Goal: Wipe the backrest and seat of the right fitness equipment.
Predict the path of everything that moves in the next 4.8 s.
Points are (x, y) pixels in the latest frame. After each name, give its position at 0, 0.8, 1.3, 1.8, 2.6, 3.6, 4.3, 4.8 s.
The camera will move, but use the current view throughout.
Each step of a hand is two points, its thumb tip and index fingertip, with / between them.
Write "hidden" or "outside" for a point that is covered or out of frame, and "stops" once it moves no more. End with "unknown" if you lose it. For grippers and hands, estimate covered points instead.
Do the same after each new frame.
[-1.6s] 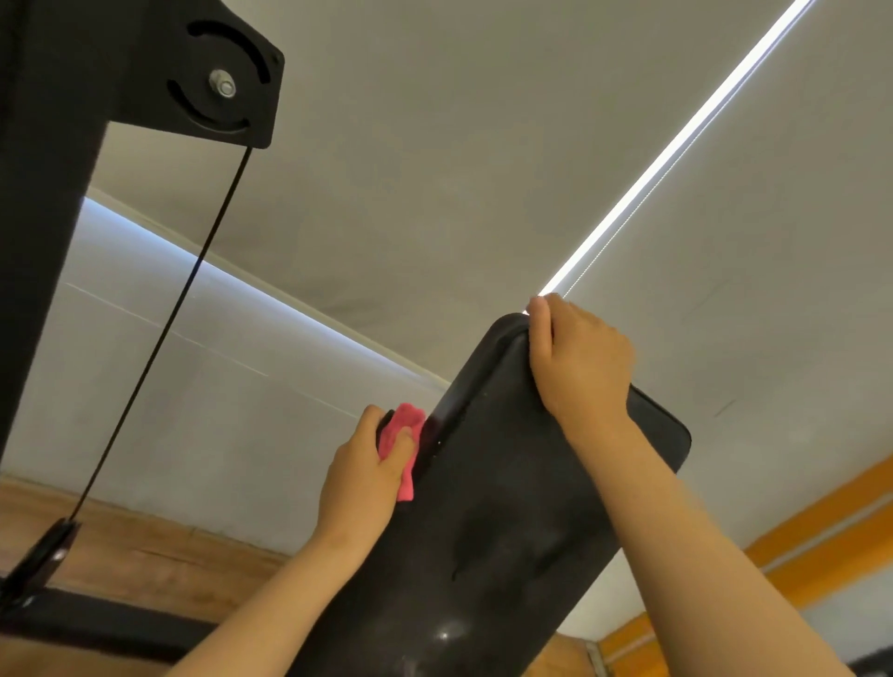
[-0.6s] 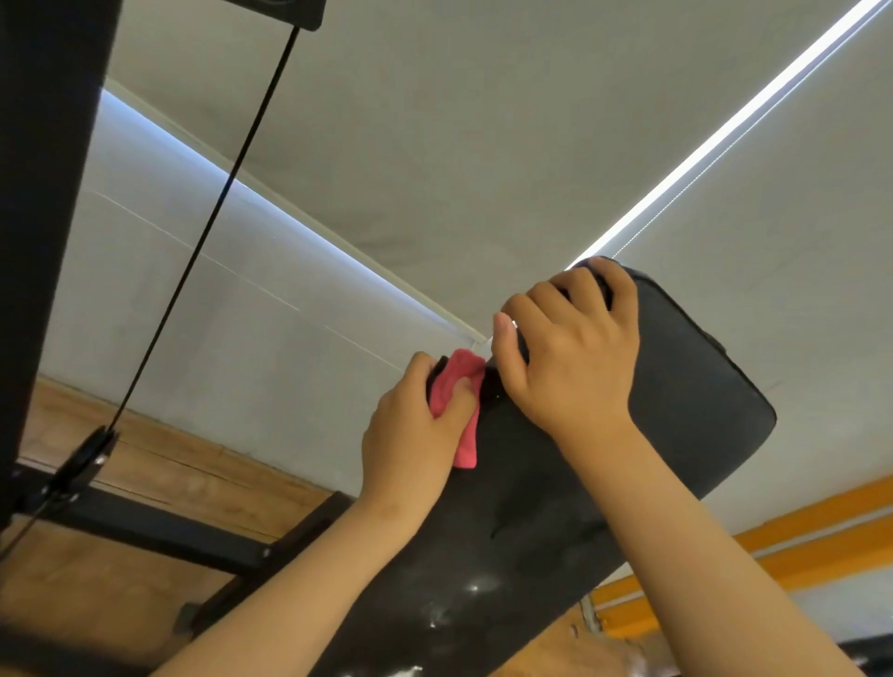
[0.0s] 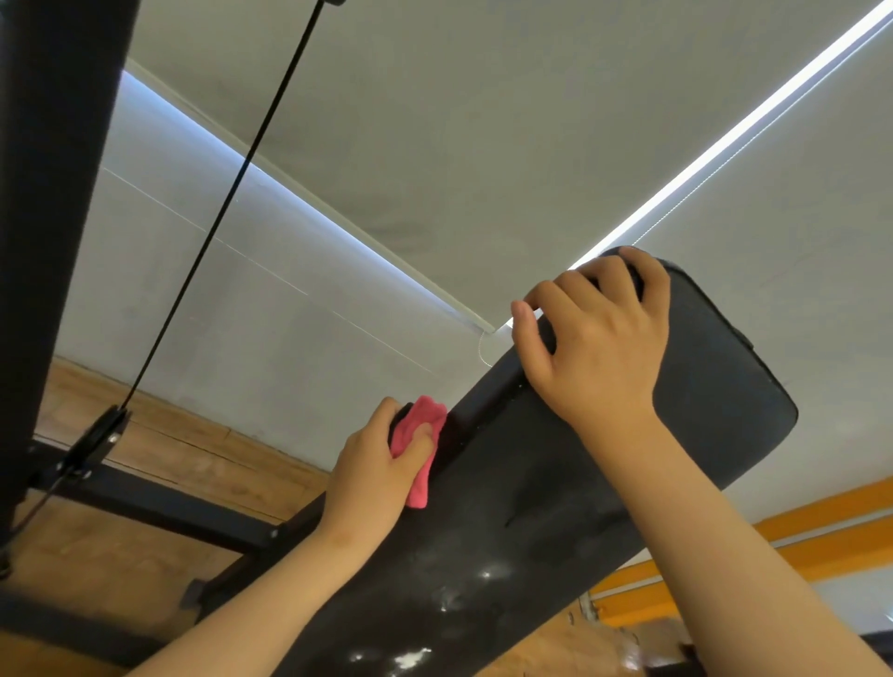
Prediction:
pink cloth with black trim: (419, 447) (421, 445) (395, 467) (374, 489) (363, 500) (366, 507) (314, 560) (274, 599)
left hand: (432, 424)/(418, 412) (433, 422)/(417, 412) (408, 444)/(397, 444) (386, 464)/(380, 466) (373, 477)/(369, 480) (379, 483)/(367, 485) (327, 538)/(317, 531) (285, 577)/(276, 573)
right hand: (533, 283)/(544, 308) (533, 285)/(545, 305) (470, 412)/(475, 390) (458, 413)/(474, 365) (417, 452)/(419, 402) (410, 444)/(416, 409) (396, 446)/(403, 424) (398, 448)/(405, 435)

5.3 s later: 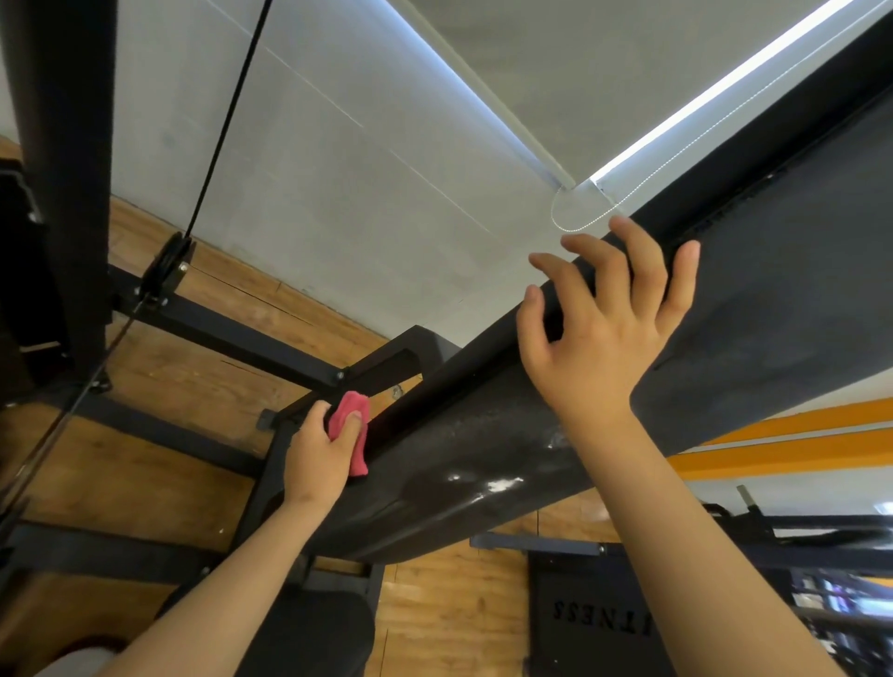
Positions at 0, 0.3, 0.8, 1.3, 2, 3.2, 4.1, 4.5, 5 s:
pink cloth with black trim: (350, 431) (393, 408) (356, 439) (356, 438) (346, 445) (300, 483) (297, 478) (277, 495) (260, 509)
left hand: (358, 411)/(347, 408) (405, 389)/(393, 393) (360, 421)/(346, 419) (360, 419)/(346, 411) (349, 428)/(336, 423) (300, 466)/(285, 471) (298, 464)/(285, 465) (277, 478)/(268, 479) (269, 498)/(261, 490)
right hand: (550, 268)/(549, 255) (548, 268)/(548, 256) (548, 271)/(549, 253) (423, 408)/(418, 374) (412, 383)/(421, 350) stops

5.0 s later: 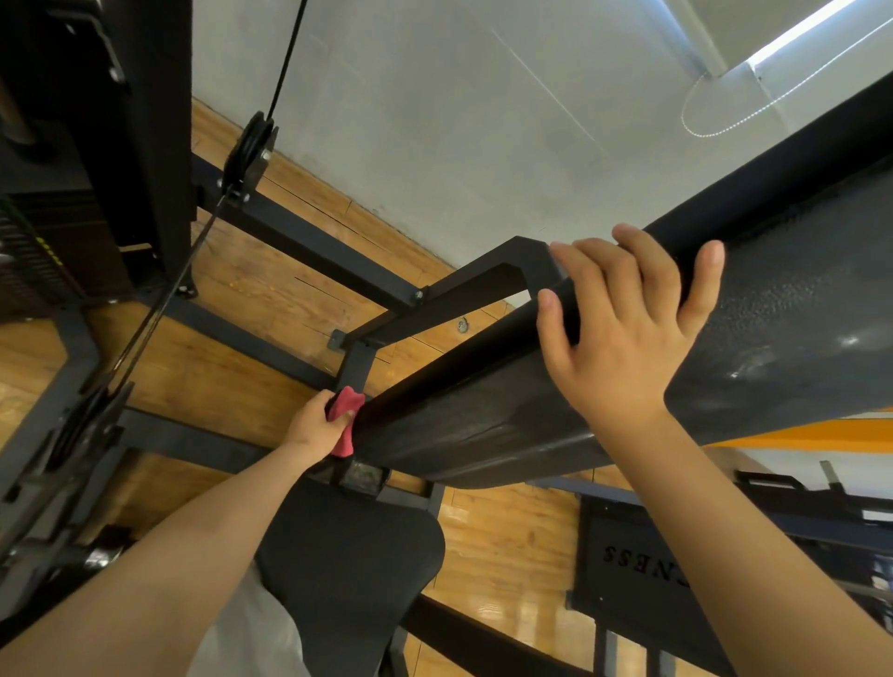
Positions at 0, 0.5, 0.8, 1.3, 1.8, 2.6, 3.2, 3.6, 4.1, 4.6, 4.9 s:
pink cloth with black trim: (345, 420) (339, 428) (367, 414) (342, 427) (371, 413) (726, 325) hidden hidden outside outside outside
left hand: (354, 410)/(345, 401) (345, 418)/(345, 416) (370, 399)/(370, 396) (346, 418)/(344, 417) (376, 400)/(374, 391) (780, 300)/(721, 246) unknown
right hand: (562, 270)/(580, 233) (563, 269)/(580, 236) (561, 268)/(579, 235) (559, 268)/(578, 236) (555, 271)/(574, 237) (829, 295)/(833, 205) unknown

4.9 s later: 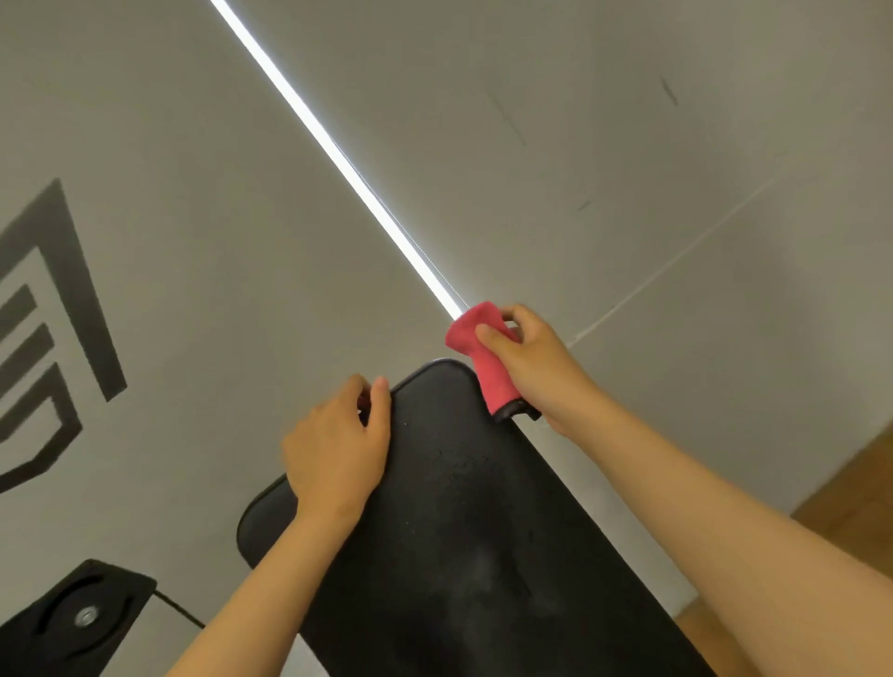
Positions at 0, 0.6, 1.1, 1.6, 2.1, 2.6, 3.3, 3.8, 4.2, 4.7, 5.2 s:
pink cloth with black trim: (488, 359) (476, 371) (479, 376) (456, 355) (511, 415) (471, 371) (543, 447) (565, 481) (494, 392) (563, 474) (613, 542)
left hand: (374, 378)/(370, 412) (375, 379)/(368, 409) (399, 351)/(404, 388) (399, 345)/(410, 382) (404, 354)/(414, 377) (410, 348)/(409, 378) (405, 345)/(402, 386) (406, 344)/(399, 389) (406, 346)/(402, 388) (431, 345)/(420, 386) (555, 415)/(516, 432)
right hand: (476, 323)/(474, 315) (458, 349)/(458, 352) (458, 352)/(460, 358) (434, 335)/(431, 342) (496, 395)/(487, 400) (465, 351)/(448, 352) (537, 420)/(525, 410) (553, 457)/(530, 448) (484, 368)/(468, 384) (544, 452)/(534, 455) (607, 517)/(576, 513)

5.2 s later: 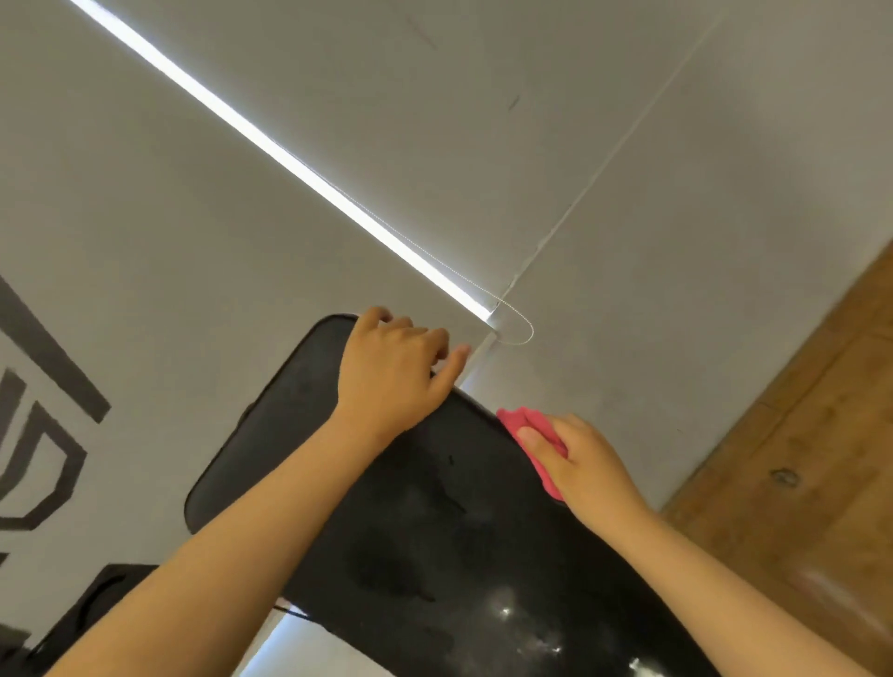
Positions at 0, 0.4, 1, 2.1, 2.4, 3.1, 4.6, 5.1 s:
pink cloth with black trim: (537, 445) (530, 425) (608, 494) (652, 527) (656, 531) (643, 511) (800, 638) (740, 594)
left hand: (458, 340)/(430, 365) (457, 344)/(435, 365) (456, 336)/(436, 360) (493, 367)/(464, 341) (619, 479)/(580, 461) (621, 475)/(594, 485) (631, 478)/(592, 488) (633, 481)/(589, 485)
right hand: (522, 424)/(508, 425) (521, 400)/(515, 401) (589, 468)/(582, 453) (635, 508)/(626, 492) (627, 529)/(619, 494) (625, 499)/(609, 467) (773, 615)/(750, 600) (720, 572)/(701, 563)

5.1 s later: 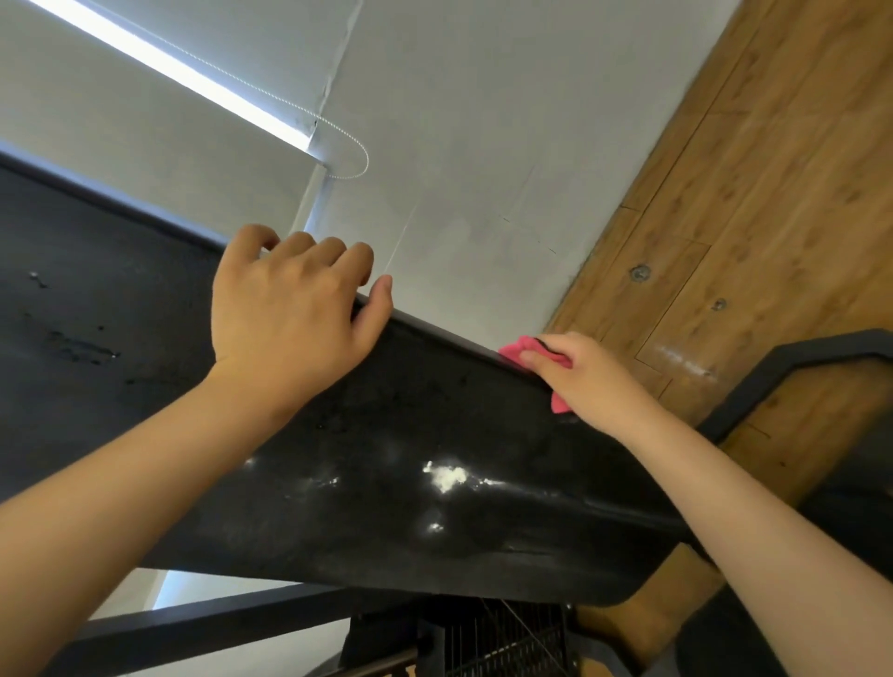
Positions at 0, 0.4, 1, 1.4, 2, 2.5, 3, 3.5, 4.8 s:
pink cloth with black trim: (540, 366) (588, 387) (629, 404) (653, 402) (629, 404) (620, 405) (618, 398) (684, 430) (740, 443)
left hand: (374, 259)/(334, 283) (430, 296)/(388, 285) (546, 352)/(513, 367) (550, 348)/(516, 360) (555, 350)/(514, 365) (555, 347)/(513, 364) (596, 363)/(520, 365) (590, 361)/(516, 365) (588, 361)/(515, 365)
right hand: (519, 350)/(504, 347) (572, 370)/(558, 368) (610, 390)/(598, 385) (648, 376)/(638, 360) (621, 388)/(611, 378) (623, 367)/(583, 378) (602, 383)/(584, 378) (673, 417)/(652, 412) (731, 422)/(739, 407)

